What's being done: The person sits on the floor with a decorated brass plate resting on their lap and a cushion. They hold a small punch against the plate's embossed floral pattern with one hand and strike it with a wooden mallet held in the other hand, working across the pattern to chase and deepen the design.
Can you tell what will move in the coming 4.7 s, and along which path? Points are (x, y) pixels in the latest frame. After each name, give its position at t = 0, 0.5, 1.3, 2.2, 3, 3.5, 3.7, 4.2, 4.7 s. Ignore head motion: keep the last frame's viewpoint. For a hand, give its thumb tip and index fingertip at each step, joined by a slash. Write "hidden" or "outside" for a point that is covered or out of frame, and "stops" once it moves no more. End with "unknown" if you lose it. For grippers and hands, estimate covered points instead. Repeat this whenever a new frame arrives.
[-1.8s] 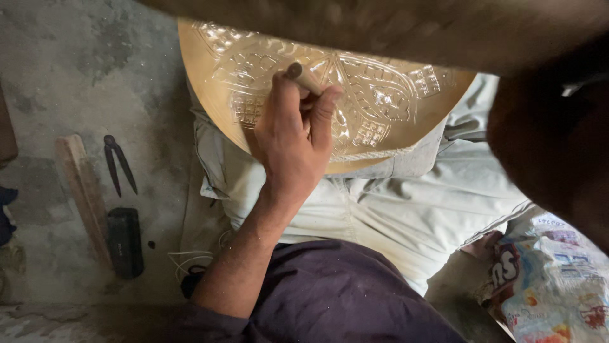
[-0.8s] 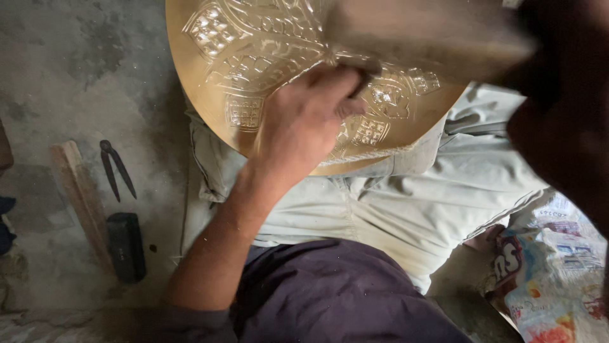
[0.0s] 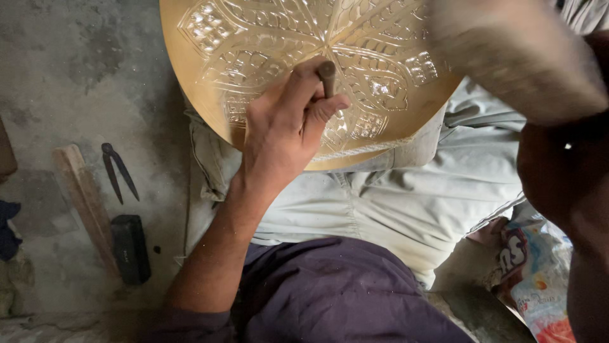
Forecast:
metal punch: (328, 80) (327, 93) hidden (337, 89) (326, 86) (319, 85) hidden hidden hidden
wooden mallet stick: (542, 71) (460, 71) (449, 79) (512, 62) (483, 95) (490, 59) (469, 62) (469, 79) (472, 76)
left hand: (348, 100)/(327, 68) (344, 104)/(329, 77) (327, 105)/(316, 87) (355, 107)/(340, 78) (340, 100)/(329, 87) (344, 97)/(323, 70) (342, 98)/(327, 83) (332, 97)/(317, 75) (339, 94)/(326, 75)
right hand: (534, 103)/(525, 56) (533, 97)/(509, 54) (524, 104)/(498, 51) (533, 120)/(524, 61) (551, 122)/(536, 60) (544, 124)/(531, 69) (545, 120)/(531, 67) (540, 120)/(521, 69) (538, 120)/(515, 70)

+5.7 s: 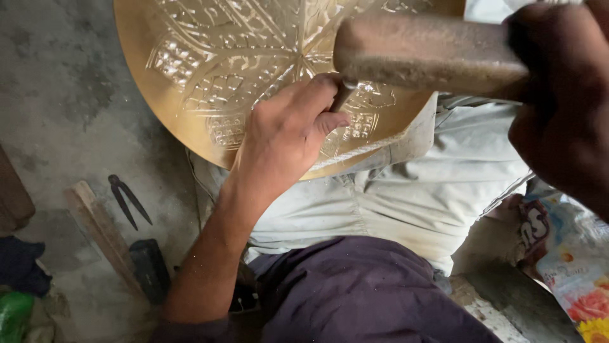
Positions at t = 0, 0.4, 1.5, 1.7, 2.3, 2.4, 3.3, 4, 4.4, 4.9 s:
metal punch: (342, 95) (342, 95) (337, 99) (340, 94) (335, 98) (338, 90) (313, 98) (402, 119) (401, 144) (409, 131)
wooden mallet stick: (481, 59) (487, 63) (491, 61) (574, 47) (484, 72) (526, 62) (532, 32) (481, 162) (438, 174) (497, 159)
left hand: (352, 115)/(342, 85) (351, 117)/(340, 88) (350, 117)/(341, 89) (349, 118)/(340, 90) (348, 114)/(336, 88) (348, 112)/(336, 88) (340, 109)/(318, 101) (386, 110)/(410, 114) (394, 134)/(406, 136) (394, 125)/(408, 125)
right hand: (535, 76)/(520, 35) (534, 91)/(518, 41) (518, 95)/(525, 53) (520, 96)/(527, 54) (513, 93)/(511, 54) (510, 94)/(508, 54) (497, 89)/(487, 48) (478, 187)/(504, 158) (418, 201)/(455, 179) (435, 177)/(466, 157)

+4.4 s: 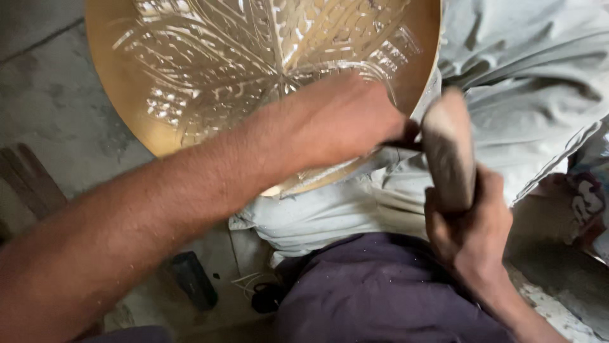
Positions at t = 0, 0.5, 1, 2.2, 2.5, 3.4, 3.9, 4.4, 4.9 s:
metal punch: (402, 145) (406, 132) (373, 96) (313, 100) (250, 119) (302, 120) hidden hidden hidden
wooden mallet stick: (451, 167) (514, 145) (473, 86) outside outside (470, 15) (296, 139) (274, 133) (304, 82)
left hand: (391, 136)/(407, 135) (389, 129)/(405, 126) (344, 102)/(374, 85) (330, 122)/(308, 112) (289, 124)/(269, 112) (309, 131)/(305, 111) (294, 159)/(291, 168) (298, 161)/(295, 157) (294, 142)/(280, 142)
right hand: (434, 197)/(471, 171) (447, 171)/(479, 146) (478, 121)/(502, 77) (492, 25)/outside (530, 57)/outside (476, 22)/outside (280, 134)/(231, 85) (332, 85)/(245, 54) (360, 62)/(270, 22)

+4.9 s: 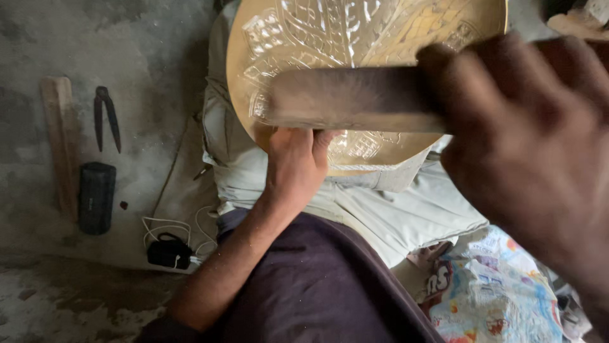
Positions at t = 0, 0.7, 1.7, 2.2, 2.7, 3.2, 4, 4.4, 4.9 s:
metal punch: hidden (328, 124) (264, 154) (243, 165) (389, 120) (405, 123) (402, 123) stops
wooden mallet stick: (419, 99) (430, 104) (426, 227) (427, 226) (468, 224) (536, 185) (507, 189) (513, 180) (517, 182)
embossed brass plate: (362, 57) (362, 57) (365, 73) (359, 67) stops
left hand: (337, 128)/(322, 121) (340, 126)/(325, 111) (280, 147)/(263, 145) (263, 174)/(252, 150) (389, 140)/(401, 106) (393, 142)/(412, 113) (385, 133)/(413, 120) (386, 135)/(408, 114) (390, 135)/(411, 114)
right hand: (456, 110)/(436, 56) (476, 121)/(455, 80) (406, 228)/(441, 218) (406, 228)/(442, 219) (438, 231)/(469, 212) (495, 204)/(551, 171) (509, 196)/(528, 170) (475, 203)/(517, 186) (497, 203)/(530, 174)

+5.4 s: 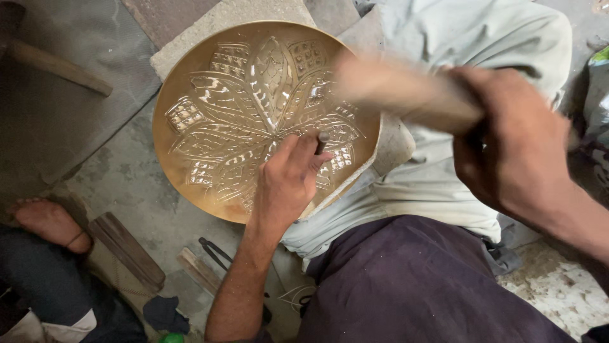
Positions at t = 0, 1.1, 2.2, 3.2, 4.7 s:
metal punch: (321, 144) (322, 142) (319, 141) (315, 141) (308, 145)
wooden mallet stick: (447, 103) (474, 80) (483, 75) (475, 71) (459, 73)
left hand: (325, 156)/(321, 135) (325, 157)/(319, 134) (326, 156)/(315, 132) (321, 157)/(312, 134) (317, 155)/(305, 138)
right hand: (468, 128)/(463, 84) (460, 118)/(455, 85) (454, 124)/(451, 75) (449, 131)/(442, 80) (439, 112)/(432, 83)

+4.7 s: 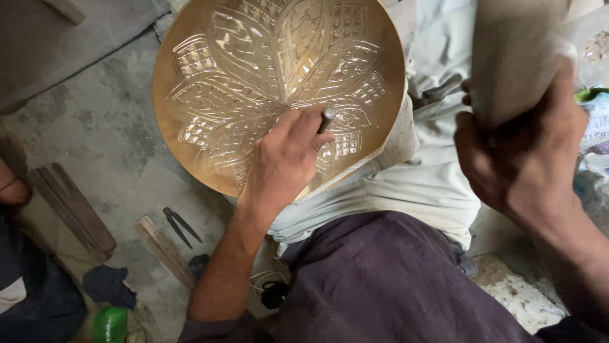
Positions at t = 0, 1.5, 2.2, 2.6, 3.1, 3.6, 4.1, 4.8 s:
metal punch: (325, 121) (315, 118) (316, 123) (309, 122) (308, 124) (306, 121) (304, 132) (303, 130)
wooden mallet stick: (514, 71) (454, 85) (414, 77) (387, 85) (401, 77) (382, 78) (371, 88) (381, 87)
left hand: (333, 134)/(324, 113) (328, 131)/(315, 108) (328, 134)/(312, 115) (326, 135)/(310, 120) (321, 135)/(305, 119) (321, 137)/(302, 117) (318, 137)/(302, 122) (316, 139)/(300, 122)
right hand: (477, 109)/(486, 76) (425, 124)/(469, 81) (393, 97)/(421, 54) (397, 92)/(400, 48) (388, 92)/(402, 65) (397, 87)/(408, 54) (401, 80)/(369, 59) (395, 86)/(390, 65)

